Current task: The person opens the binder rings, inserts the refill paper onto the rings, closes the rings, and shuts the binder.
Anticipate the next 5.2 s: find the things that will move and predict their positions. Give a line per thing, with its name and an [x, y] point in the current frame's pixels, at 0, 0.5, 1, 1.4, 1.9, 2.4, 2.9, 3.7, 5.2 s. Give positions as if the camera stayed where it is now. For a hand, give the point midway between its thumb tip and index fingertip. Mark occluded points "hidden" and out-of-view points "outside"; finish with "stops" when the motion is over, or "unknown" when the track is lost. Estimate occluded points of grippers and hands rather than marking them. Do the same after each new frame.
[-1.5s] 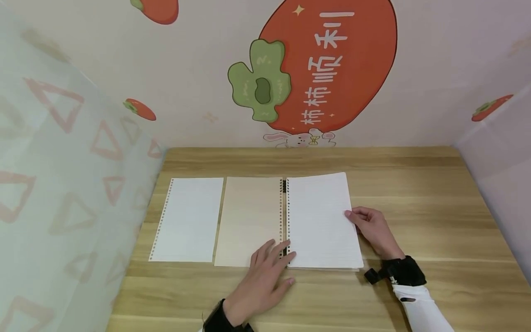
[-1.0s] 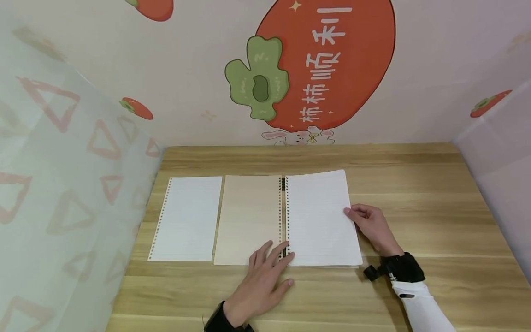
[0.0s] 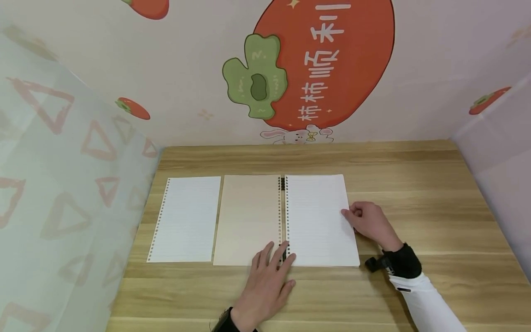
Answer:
left hand: [291, 270] [292, 270] [292, 269] [274, 251] [226, 223] [191, 215] [169, 216] [163, 215] [146, 208]
right hand: [343, 217] [346, 219] [341, 214] [319, 210] [280, 207] [234, 211] [213, 223] [202, 249] [198, 218]

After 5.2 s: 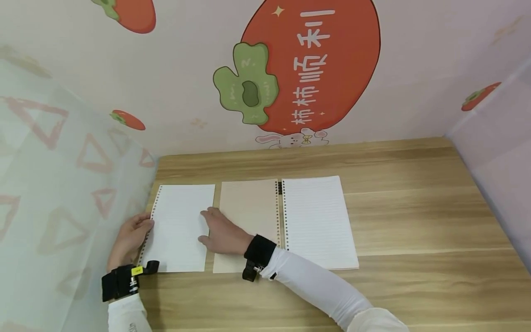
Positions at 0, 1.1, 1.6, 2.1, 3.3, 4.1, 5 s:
white punched refill sheet: [178, 228] [177, 225] [176, 224] [185, 225] [242, 220] [284, 221] [304, 220]
left hand: [145, 218] [146, 212] [143, 211] [151, 215] [207, 217] [246, 222] [266, 217]
right hand: [196, 225] [196, 223] [194, 226] [206, 218] [263, 208] [304, 211] [325, 210]

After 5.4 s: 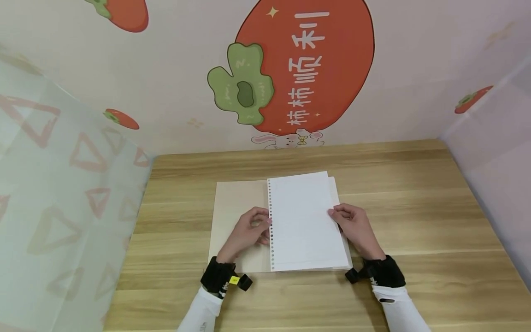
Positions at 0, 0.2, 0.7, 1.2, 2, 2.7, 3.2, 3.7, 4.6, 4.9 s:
left hand: [266, 218] [269, 218] [273, 220] [273, 216] [280, 205] [281, 204] [280, 205] [279, 214] [284, 252] [284, 257]

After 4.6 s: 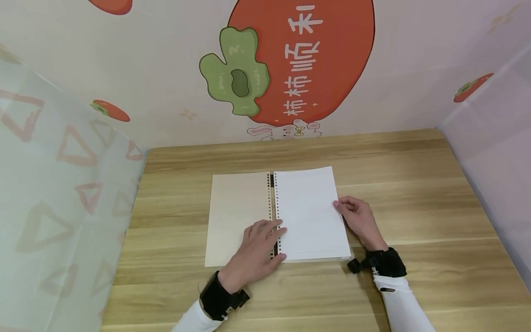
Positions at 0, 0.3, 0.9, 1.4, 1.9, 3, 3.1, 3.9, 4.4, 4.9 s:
left hand: [281, 244] [282, 249] [284, 254] [283, 255] [283, 255] [284, 255] [284, 256] [261, 204] [257, 179] [262, 175]
right hand: [332, 204] [332, 204] [332, 204] [331, 204] [332, 210] [334, 211] [334, 211] [316, 183] [290, 175] [277, 174]

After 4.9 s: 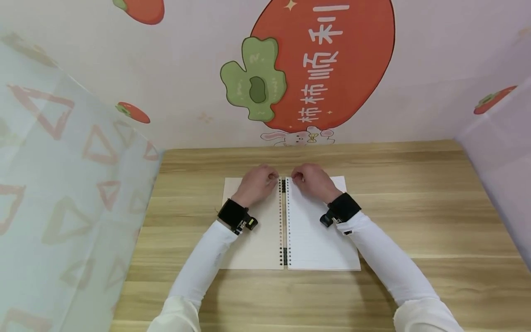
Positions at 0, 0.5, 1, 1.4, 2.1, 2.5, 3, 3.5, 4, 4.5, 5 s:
left hand: [274, 180] [275, 181] [275, 182] [276, 182] [277, 181] [277, 181] [278, 181] [278, 181] [277, 181] [275, 183] [276, 191]

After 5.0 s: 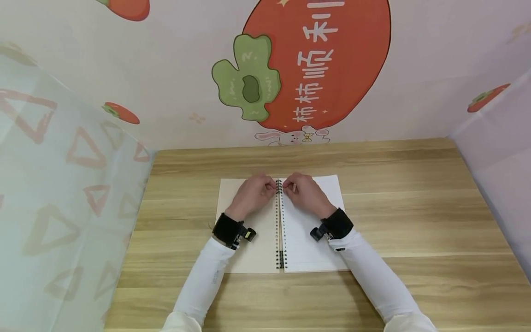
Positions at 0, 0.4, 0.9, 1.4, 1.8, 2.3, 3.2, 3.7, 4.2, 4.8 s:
left hand: [271, 191] [273, 195] [272, 195] [272, 195] [272, 195] [264, 198] [268, 244] [272, 253] stops
right hand: [280, 190] [279, 194] [279, 194] [279, 194] [278, 193] [288, 198] [294, 235] [287, 249] [283, 253] [282, 252]

